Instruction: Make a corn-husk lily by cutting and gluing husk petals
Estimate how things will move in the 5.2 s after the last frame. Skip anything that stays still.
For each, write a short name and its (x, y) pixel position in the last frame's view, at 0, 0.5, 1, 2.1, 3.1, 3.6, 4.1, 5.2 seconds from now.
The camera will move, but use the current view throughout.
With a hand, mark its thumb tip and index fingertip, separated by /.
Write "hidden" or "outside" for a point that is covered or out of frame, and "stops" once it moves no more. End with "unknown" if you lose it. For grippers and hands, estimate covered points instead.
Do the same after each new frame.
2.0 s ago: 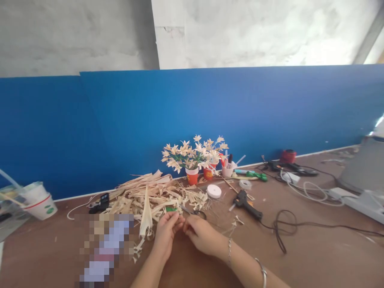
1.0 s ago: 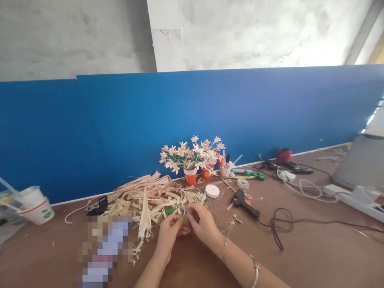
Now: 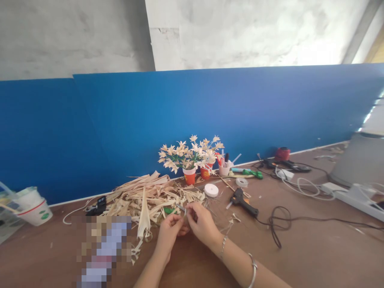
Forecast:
right hand: (191, 215)/(185, 210) (191, 216)/(185, 210) (193, 207)/(188, 206) (188, 212)/(188, 217) (189, 219)/(186, 212) (189, 219)/(186, 212) (185, 215)/(185, 213) (185, 213)/(188, 217)

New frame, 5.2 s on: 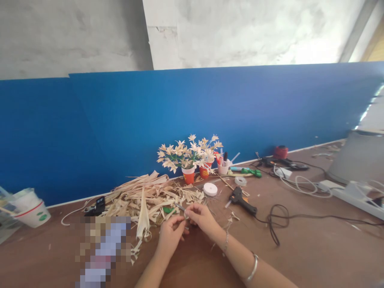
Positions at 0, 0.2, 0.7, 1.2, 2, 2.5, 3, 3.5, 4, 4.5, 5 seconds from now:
black hot glue gun: (241, 201) (241, 201) (241, 201) (238, 198) (197, 214) (191, 220) (191, 219) (191, 219) (191, 219) (192, 219) (220, 191)
partly made corn-husk lily on a stem: (185, 217) (185, 217) (184, 216) (183, 215) (177, 214) stops
left hand: (188, 221)/(187, 220) (187, 221)/(187, 221) (185, 218)/(185, 221) (184, 216)/(184, 218) (177, 212)/(178, 215) stops
right hand: (185, 212)/(187, 216) (185, 211)/(188, 215) (217, 193)/(216, 195) (243, 203)/(243, 197) (198, 216)/(200, 215) (197, 223)/(195, 219) (196, 222)/(195, 219) (195, 222)/(195, 219) (193, 222)/(196, 220) (194, 221)/(196, 219) (225, 200)/(223, 193)

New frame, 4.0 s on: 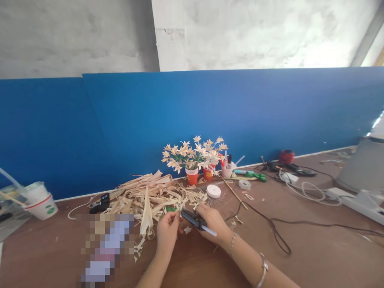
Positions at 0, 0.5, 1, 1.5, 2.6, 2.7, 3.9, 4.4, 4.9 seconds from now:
black hot glue gun: (194, 220) (195, 220) (224, 193) (238, 201) (242, 204) stops
small corn-husk petal: (187, 230) (187, 230) (187, 230) (187, 230) (187, 227) (187, 227) (188, 215) (188, 215) hidden
left hand: (180, 212)/(181, 216) (179, 212)/(180, 215) (180, 213)/(180, 216) (180, 212)/(180, 216) (181, 213)/(181, 217) (181, 214)/(181, 217) (186, 218)/(187, 223) (186, 219)/(187, 224) (185, 217)/(186, 221)
right hand: (196, 223)/(198, 221) (197, 222)/(199, 220) (228, 203)/(226, 195) (242, 202)/(243, 199) (190, 224)/(188, 229) (191, 222)/(188, 229) (193, 216)/(191, 216) (194, 216)/(191, 218) (197, 210)/(191, 206)

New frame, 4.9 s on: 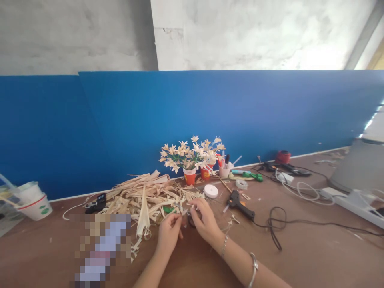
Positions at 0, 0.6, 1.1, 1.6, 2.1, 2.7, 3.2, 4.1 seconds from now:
right hand: (194, 210)/(188, 206) (190, 212)/(189, 215) (189, 213)/(189, 216) (189, 211)/(188, 214) (192, 210)/(188, 210) (190, 218)/(187, 216) (190, 218)/(187, 219) (197, 207)/(194, 204)

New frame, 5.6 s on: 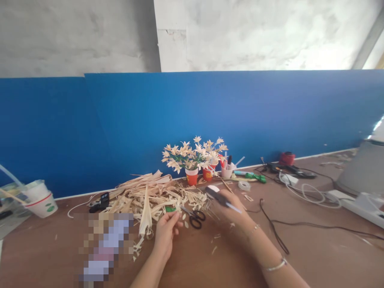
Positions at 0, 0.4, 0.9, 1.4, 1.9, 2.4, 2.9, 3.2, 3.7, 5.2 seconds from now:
black hot glue gun: (219, 198) (196, 218) (195, 219) (195, 219) (195, 219) (195, 219) (195, 219) (195, 219) (195, 219) (239, 201)
right hand: (216, 201)/(216, 200) (196, 220)/(199, 219) (196, 220)/(198, 221) (196, 220)/(198, 221) (197, 220)/(198, 221) (196, 221)/(198, 221) (197, 221)/(198, 220) (196, 221)/(197, 219) (197, 222)/(197, 220) (243, 206)/(244, 202)

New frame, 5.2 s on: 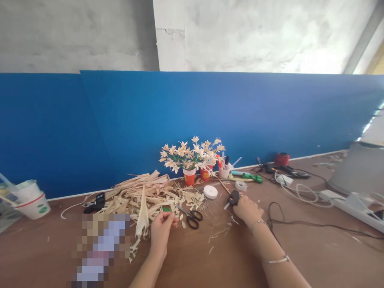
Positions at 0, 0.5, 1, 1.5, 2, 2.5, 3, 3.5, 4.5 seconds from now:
partly made corn-husk lily on a stem: (176, 213) (176, 213) (177, 215) (181, 216) stops
small corn-husk petal: (184, 225) (184, 225) (182, 218) (183, 214) (183, 215) (184, 215) (184, 214) hidden hidden
left hand: (176, 212)/(175, 215) (176, 212)/(174, 215) (178, 213)/(176, 216) (185, 216)/(182, 219) (185, 217)/(183, 220) (185, 217)/(183, 221) (186, 218)/(184, 222) (185, 217)/(183, 221) (183, 217)/(182, 219)
right hand: (239, 206)/(241, 202) (188, 221)/(186, 222) (188, 220)/(185, 221) (188, 216)/(188, 218) (187, 215)/(186, 219) (187, 214)/(187, 218) (188, 214)/(188, 217) (191, 216)/(189, 212) (191, 212)/(190, 212)

